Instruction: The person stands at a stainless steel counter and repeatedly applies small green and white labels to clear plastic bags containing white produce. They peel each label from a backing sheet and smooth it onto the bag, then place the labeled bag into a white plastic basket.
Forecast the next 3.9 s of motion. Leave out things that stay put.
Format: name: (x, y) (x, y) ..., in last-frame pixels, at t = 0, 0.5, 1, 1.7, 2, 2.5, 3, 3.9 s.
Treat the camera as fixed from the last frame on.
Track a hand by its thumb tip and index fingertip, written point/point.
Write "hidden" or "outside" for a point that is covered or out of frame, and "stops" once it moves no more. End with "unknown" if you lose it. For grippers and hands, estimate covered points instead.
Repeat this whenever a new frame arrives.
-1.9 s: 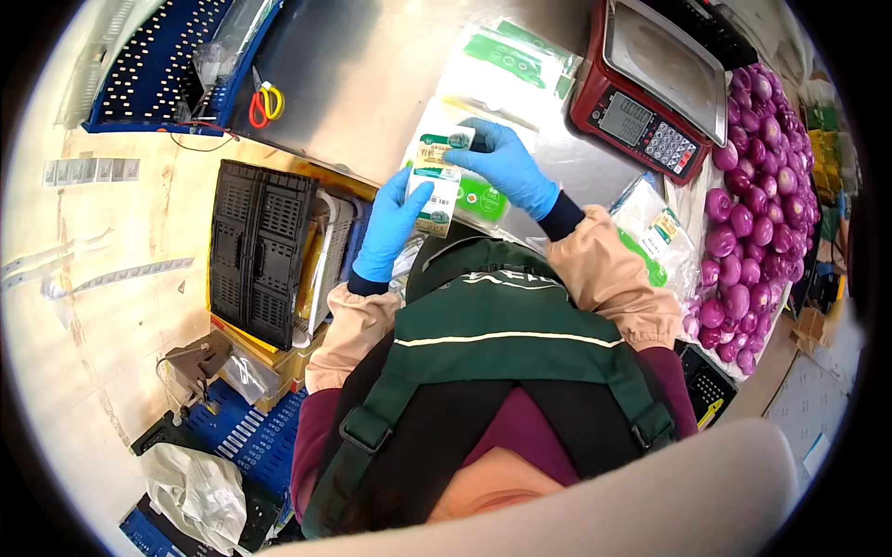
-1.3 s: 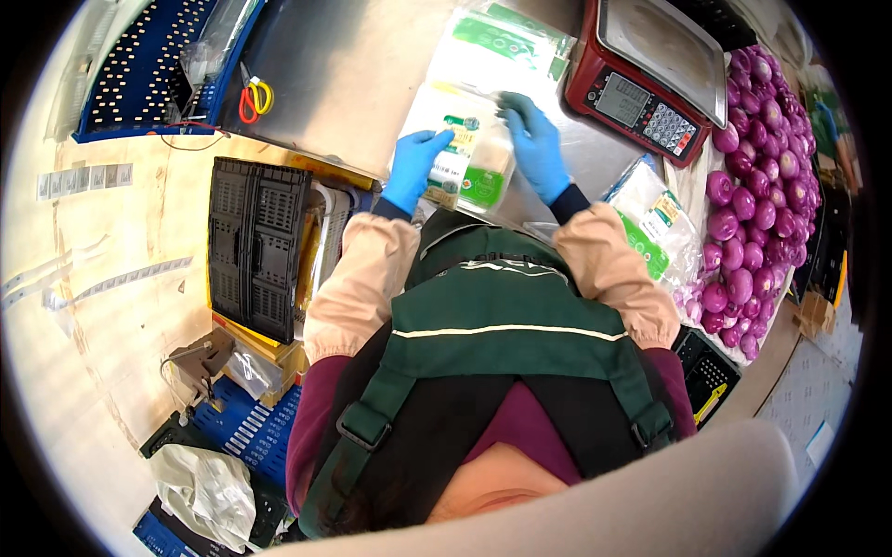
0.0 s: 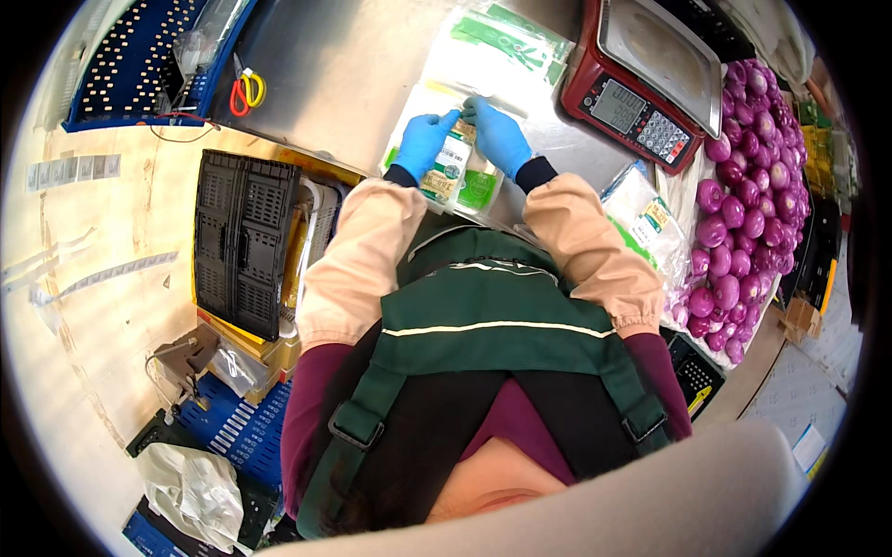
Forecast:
strip of green and white labels: (447, 162) (373, 191) (386, 173) (444, 158) (409, 208) (410, 171) (415, 202) (448, 148)
clear bag with green print: (453, 156) (451, 153) (455, 153) (490, 69) (490, 69) hidden hidden hidden
clear bag with green print: hidden hidden hidden (450, 154) (450, 154) (467, 92) (489, 66) hidden
left hand: (457, 114)/(455, 130) (371, 188)/(373, 170) (383, 172)/(386, 141) (455, 123)/(451, 134) (408, 200)/(414, 195) (404, 157)/(408, 146) (419, 200)/(424, 196) (457, 122)/(461, 127)
right hand: (476, 121)/(467, 107) (462, 174)/(465, 165) (462, 180)/(462, 173) (473, 121)/(467, 108) (464, 186)/(458, 153) (496, 103)/(494, 95) (459, 172)/(457, 143) (469, 122)/(465, 106)

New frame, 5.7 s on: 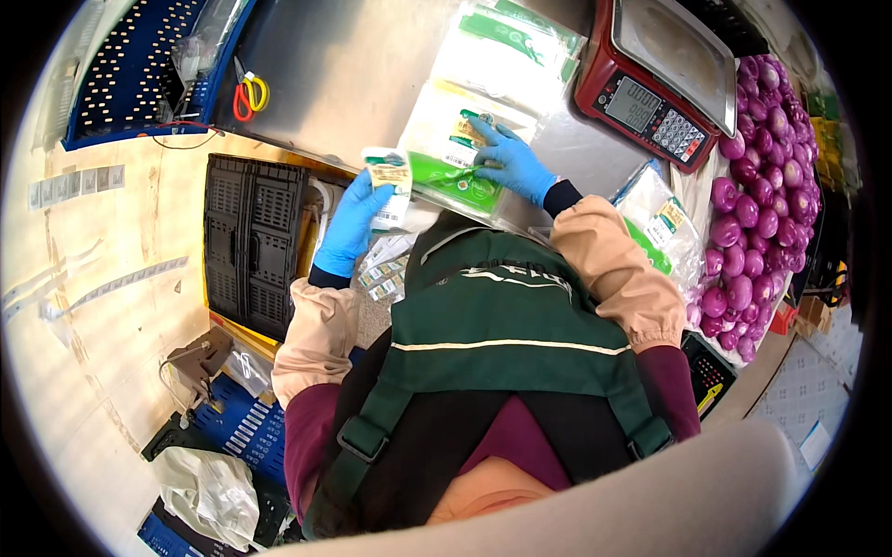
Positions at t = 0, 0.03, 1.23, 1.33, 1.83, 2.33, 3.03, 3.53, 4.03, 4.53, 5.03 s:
strip of green and white labels: (389, 187) (387, 186) (402, 182) (417, 174) (440, 197) (403, 180) (401, 202) (418, 164) (444, 185) (399, 180) (457, 171)
clear bag with green print: (463, 150) (463, 150) (507, 57) hidden hidden hidden hidden hidden hidden hidden hidden
clear bag with green print: hidden hidden (470, 150) (468, 101) (501, 57) (501, 57) hidden hidden hidden hidden hidden
clear bag with green print: hidden hidden hidden hidden (462, 146) (468, 147) (501, 56) hidden hidden hidden hidden
clear bag with green print: hidden hidden hidden hidden hidden hidden (465, 148) (460, 113) (502, 58) (502, 58) hidden
clear bag with green print: hidden hidden hidden hidden hidden hidden hidden hidden (462, 149) (468, 147) (497, 57)
left hand: (390, 188)/(397, 170) (390, 187)/(395, 168) (399, 176)/(405, 157) (415, 160)/(421, 143) (450, 190)/(454, 185) (398, 174)/(404, 158) (406, 197)/(412, 189) (416, 153)/(422, 143) (449, 181)/(452, 178) (395, 174)/(400, 152) (455, 156)/(454, 157)
right hand: (479, 176)/(476, 160) (479, 172)/(477, 161) (480, 152)/(479, 146) (509, 110)/(507, 103) (479, 153)/(473, 130) (483, 154)/(475, 141) (477, 180)/(470, 155) (507, 114)/(503, 108) (479, 135)/(476, 119) (481, 151)/(478, 148) (478, 129)/(468, 114)

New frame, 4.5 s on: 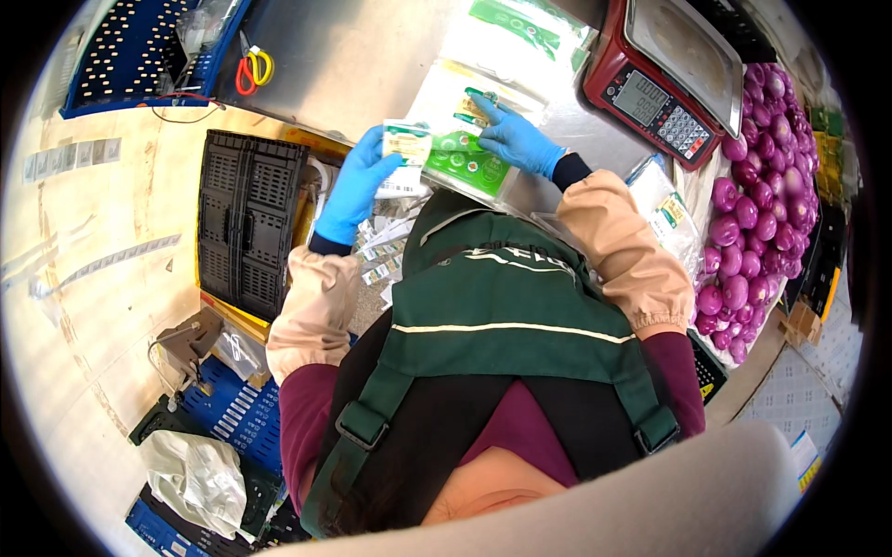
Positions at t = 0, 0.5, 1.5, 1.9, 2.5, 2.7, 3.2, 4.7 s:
strip of green and white labels: (404, 159) (462, 154) (424, 157) (454, 148) (406, 164) (447, 137) (407, 194) (412, 195)
clear bag with green print: (474, 131) (508, 43) hidden hidden hidden hidden hidden hidden
clear bag with green print: hidden (465, 131) (468, 108) (479, 70) (468, 80) (508, 35) (515, 44) hidden
left hand: (401, 152)/(406, 131) (462, 138)/(459, 140) (421, 143)/(424, 131) (467, 125)/(463, 133) (402, 155)/(407, 134) (445, 117)/(448, 118) (414, 187)/(421, 177) (412, 181)/(422, 169)
right hand: (487, 135)/(484, 132) (485, 114)/(475, 97) (509, 108)/(508, 96) (483, 116)/(476, 97) (494, 121)/(492, 117) (543, 49)/(539, 33) (481, 168)/(476, 138) (483, 161)/(475, 137)

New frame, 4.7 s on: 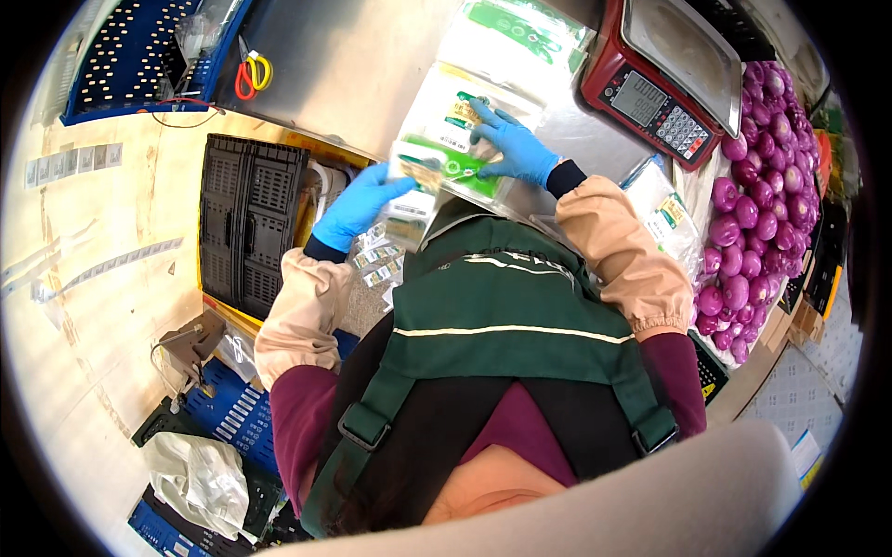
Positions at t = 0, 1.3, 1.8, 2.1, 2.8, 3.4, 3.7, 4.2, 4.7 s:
strip of green and white labels: (411, 198) (455, 148) (389, 164) (410, 148) (407, 170) (378, 158) (381, 186) (453, 145) (377, 165)
clear bag with green print: hidden (470, 135) (469, 135) (475, 132) (508, 56) (508, 56) hidden hidden hidden
clear bag with green print: hidden hidden hidden hidden (469, 134) (453, 145) (488, 64) (570, 37) (570, 37)
clear bag with green print: hidden hidden hidden hidden hidden hidden hidden (474, 133) (457, 138)
left hand: (411, 183)/(421, 171) (466, 112)/(465, 123) (392, 161)/(397, 143) (411, 139)/(417, 120) (409, 175)/(416, 162) (372, 152)/(380, 137) (385, 173)/(395, 152) (471, 119)/(475, 122) (374, 158)/(379, 141)
right hand: (482, 164)/(474, 139) (485, 106)/(479, 92) (478, 157)/(480, 150) (489, 132)/(488, 126) (481, 170)/(473, 137) (451, 163)/(453, 155) (487, 124)/(489, 96) (473, 105)/(468, 98) (467, 166)/(455, 131)

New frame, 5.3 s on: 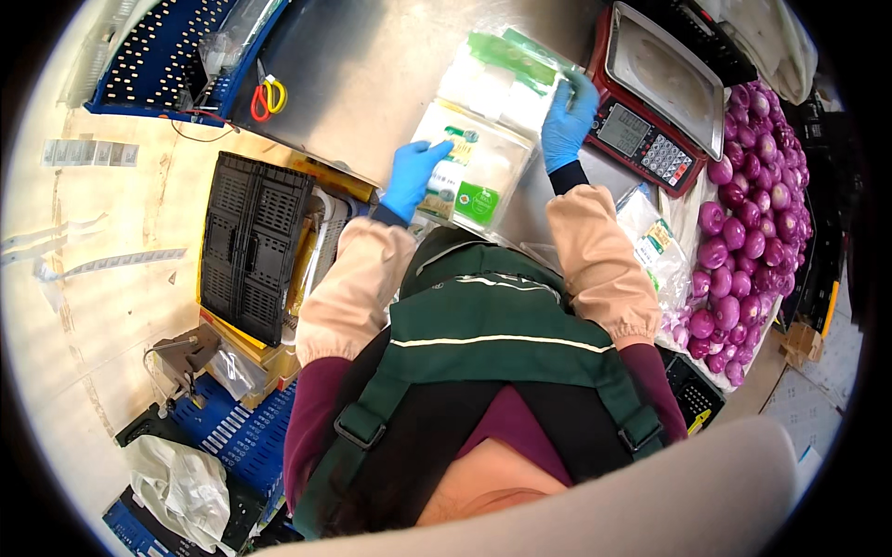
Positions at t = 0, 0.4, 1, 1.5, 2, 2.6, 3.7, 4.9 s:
strip of green and white labels: (449, 164) (435, 211) (433, 171) (425, 222) (422, 176) (407, 228) (466, 166) (449, 183)
clear bag with green print: (471, 167) (471, 167) (502, 83) (506, 85) hidden hidden hidden hidden
clear bag with green print: hidden hidden (465, 166) (465, 166) (494, 112) (505, 87) hidden hidden
left hand: (449, 145)/(449, 153) (437, 209)/(445, 207) (433, 158)/(438, 153) (431, 219)/(438, 214) (423, 163)/(427, 151) (418, 206)/(424, 202) (464, 138)/(467, 129) (458, 160)/(461, 145)
right hand: (552, 92)/(555, 79) (475, 177)/(472, 149) (527, 101)/(525, 92) (477, 186)/(473, 163) (510, 125)/(507, 119) (474, 193)/(470, 167) (500, 108)/(502, 93) (472, 164)/(471, 154)

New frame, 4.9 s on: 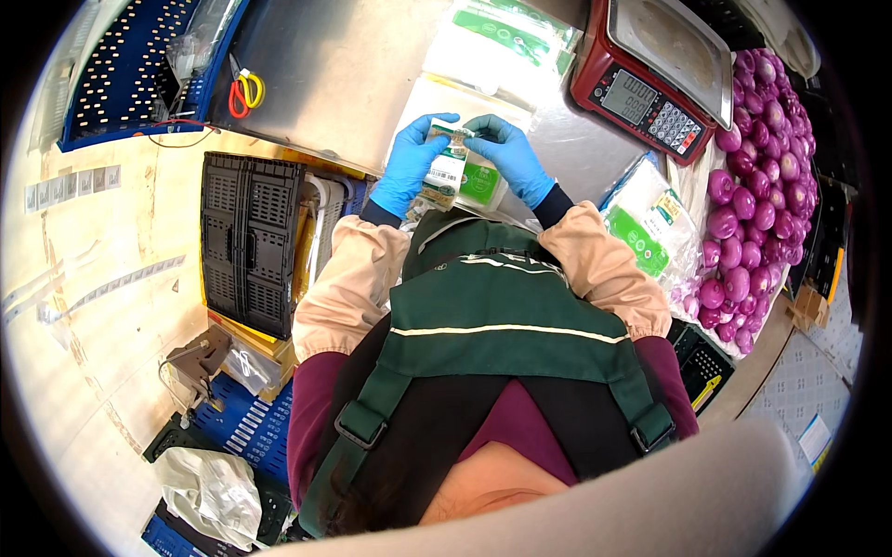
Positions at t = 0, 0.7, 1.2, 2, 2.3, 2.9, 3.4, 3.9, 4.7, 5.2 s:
strip of green and white labels: (445, 163) (446, 163) (434, 188) (437, 148) (447, 162) (404, 173) (438, 178) (388, 175) (393, 184) (434, 152)
clear bag with green print: (459, 143) (459, 143) (459, 143) (496, 50) (497, 54) (497, 54) hidden hidden hidden hidden
clear bag with green print: hidden hidden hidden (462, 145) (462, 145) (466, 143) (496, 54) (496, 54) hidden hidden
clear bag with green print: hidden hidden hidden hidden hidden hidden (457, 142) (461, 143) (490, 53) hidden
clear bag with green print: hidden hidden hidden hidden hidden hidden hidden hidden (460, 144) (490, 51)
left hand: (452, 138)/(454, 121) (448, 141)/(453, 138) (441, 180)/(447, 182) (432, 128)/(435, 134) (457, 138)/(452, 146) (402, 165)/(407, 140) (449, 176)/(447, 177) (384, 167)/(389, 149) (396, 188)/(405, 176) (428, 133)/(433, 134)
right hand: (468, 141)/(466, 130) (476, 127)/(473, 123) (469, 138)/(464, 119) (514, 78)/(511, 66) (471, 125)/(466, 107) (476, 142)/(473, 137) (470, 136)/(461, 112) (471, 158)/(470, 149) (473, 172)/(466, 152) (540, 49)/(544, 42)

